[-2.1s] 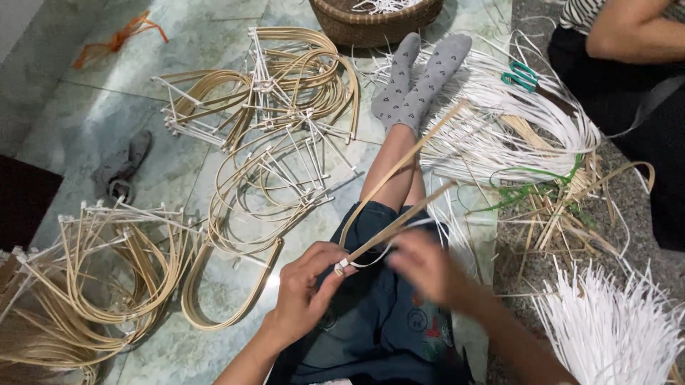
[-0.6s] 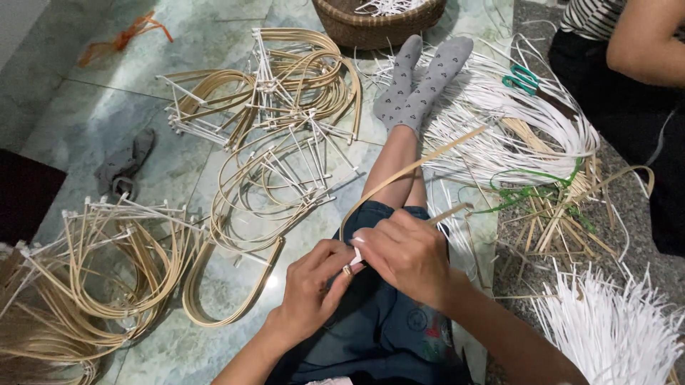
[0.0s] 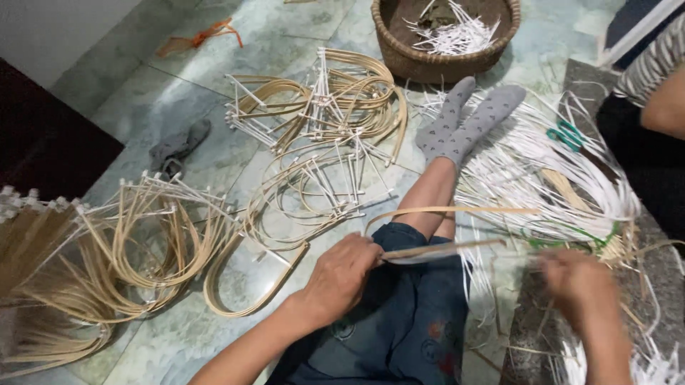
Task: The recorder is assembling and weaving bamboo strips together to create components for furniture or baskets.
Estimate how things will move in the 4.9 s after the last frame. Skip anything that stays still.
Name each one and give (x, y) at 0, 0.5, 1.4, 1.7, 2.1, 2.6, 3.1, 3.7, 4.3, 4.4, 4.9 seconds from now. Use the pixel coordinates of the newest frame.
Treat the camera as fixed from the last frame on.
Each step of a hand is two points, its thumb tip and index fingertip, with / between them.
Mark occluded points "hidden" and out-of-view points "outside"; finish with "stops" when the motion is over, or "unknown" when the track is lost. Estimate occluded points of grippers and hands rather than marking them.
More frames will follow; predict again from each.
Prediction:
bent bamboo strip frame: (401, 255) (439, 238) (453, 297) (452, 284) (421, 262) (419, 265) (431, 256) (447, 327) (468, 340) (462, 286) (456, 315)
white binding strip: (471, 251) (428, 258) (469, 301) (456, 292) (420, 314) (432, 300) (444, 306) (439, 294) (460, 293) (427, 320) (436, 320)
left hand: (371, 263)/(377, 251) (407, 253)/(416, 234) (418, 300)/(431, 295) (408, 292)/(422, 280) (384, 276)/(395, 260) (379, 279)/(391, 264) (397, 272)/(408, 259) (400, 318)/(419, 310) (412, 327)/(435, 317) (407, 293)/(427, 281) (405, 309)/(426, 300)
right hand: (534, 250)/(534, 244) (433, 286)/(422, 277) (548, 293)/(532, 282) (493, 306)/(484, 301) (444, 382)/(438, 375) (463, 343)/(454, 347) (515, 367)/(497, 352) (463, 283)/(460, 296) (481, 278)/(472, 290) (431, 366)/(429, 374) (446, 334)/(440, 346)

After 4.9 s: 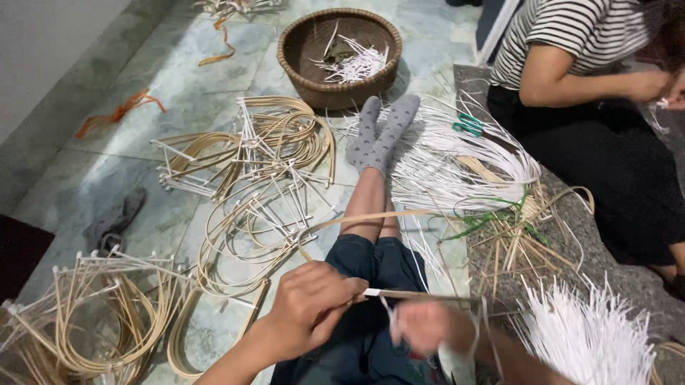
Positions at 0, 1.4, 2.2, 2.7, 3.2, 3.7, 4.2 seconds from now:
bent bamboo strip frame: (391, 294) (398, 309) (380, 269) (403, 288) (395, 262) (380, 248) (359, 245)
white binding strip: (387, 308) (395, 267) (429, 252) (404, 245) (408, 289) (392, 307) (362, 298)
left hand: (347, 303)/(361, 289) (370, 318)/(371, 303) (339, 281)/(349, 263) (365, 295)/(371, 285) (354, 281)/(372, 259) (347, 276)/(360, 249) (325, 268)/(337, 241)
right hand: (407, 320)/(405, 334) (413, 237)/(411, 249) (500, 255)/(487, 258) (451, 192)/(434, 208) unknown

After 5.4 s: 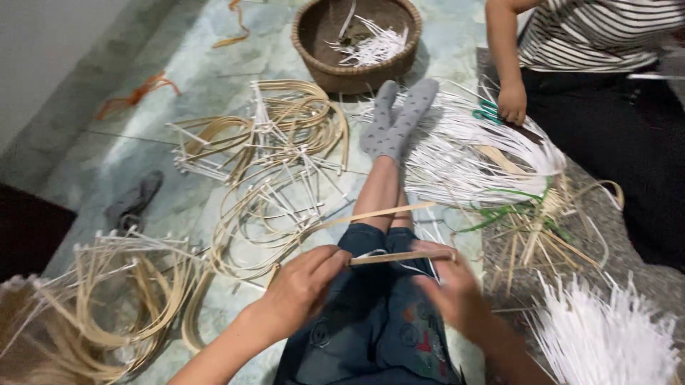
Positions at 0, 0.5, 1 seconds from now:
bent bamboo strip frame: (375, 259) (359, 269) (373, 290)
white binding strip: (407, 267) (341, 263) (363, 257)
left hand: (328, 279)/(346, 255) (333, 282)/(331, 266) (351, 294)/(345, 284)
right hand: (425, 283)/(428, 264) (353, 260)/(345, 257) (380, 242)/(375, 233)

